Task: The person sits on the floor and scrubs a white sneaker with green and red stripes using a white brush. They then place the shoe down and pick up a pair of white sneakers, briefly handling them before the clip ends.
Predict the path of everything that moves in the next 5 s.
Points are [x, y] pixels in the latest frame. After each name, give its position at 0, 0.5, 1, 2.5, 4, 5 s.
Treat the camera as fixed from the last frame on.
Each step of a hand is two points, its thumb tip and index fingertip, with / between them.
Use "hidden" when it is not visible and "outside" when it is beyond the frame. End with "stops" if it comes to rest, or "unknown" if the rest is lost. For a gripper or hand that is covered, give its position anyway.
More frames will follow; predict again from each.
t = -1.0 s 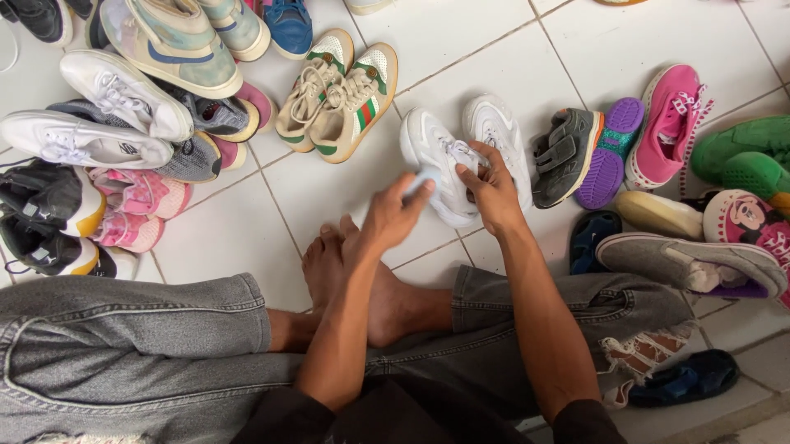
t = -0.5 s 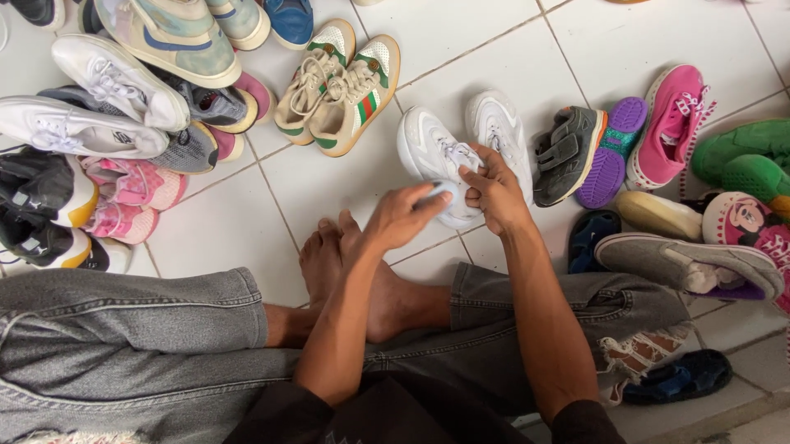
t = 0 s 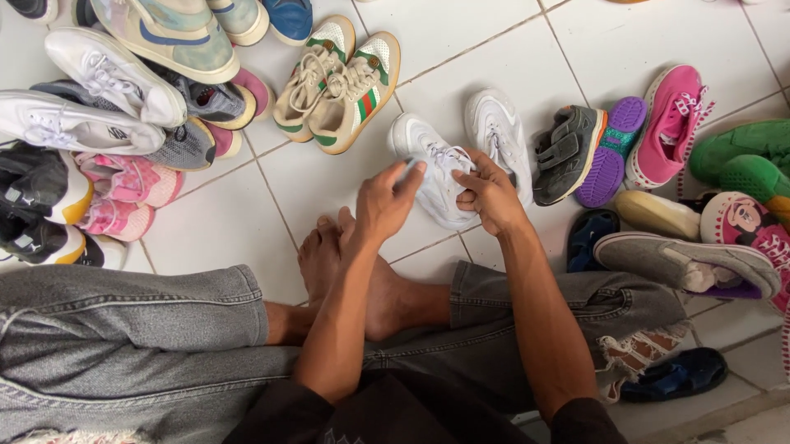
white chunky sneaker: [434, 169] [422, 176] [425, 181] [434, 180] [473, 156] [454, 144]
white scrubbing brush: [404, 176] [424, 195] [403, 186] [405, 192] [451, 185] [426, 184]
left hand: [433, 177]/[421, 195] [436, 190]/[427, 208] [405, 170]/[397, 196] [405, 164]/[401, 198] [444, 175]/[436, 209] [414, 164]/[413, 201]
right hand: [454, 171]/[458, 153] [447, 179]/[448, 163] [447, 183]/[444, 173] [442, 200]/[451, 167] [477, 203]/[499, 135] [466, 187]/[461, 147]

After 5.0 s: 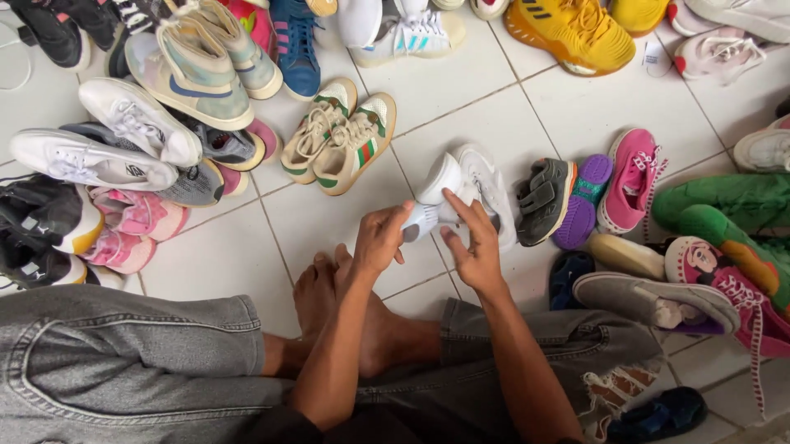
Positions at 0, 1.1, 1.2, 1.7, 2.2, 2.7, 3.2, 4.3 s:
white chunky sneaker: [442, 187] [420, 177] [427, 176] [434, 177] [449, 183] [451, 181] [485, 181] [468, 184]
white scrubbing brush: [417, 222] [396, 205] [404, 203] [409, 205] [425, 217] [432, 204] [430, 211] [419, 213]
left hand: [407, 204]/[405, 237] [385, 196]/[387, 229] [391, 196]/[390, 225] [395, 200]/[397, 232] [413, 208]/[418, 239] [423, 201]/[418, 235] [416, 208]/[413, 244] [407, 203]/[411, 240]
right hand: [452, 225]/[448, 191] [417, 208]/[435, 198] [416, 208]/[435, 198] [432, 210]/[448, 207] [461, 205]/[478, 202] [458, 214]/[476, 211] [455, 224]/[459, 222] [441, 225]/[450, 224]

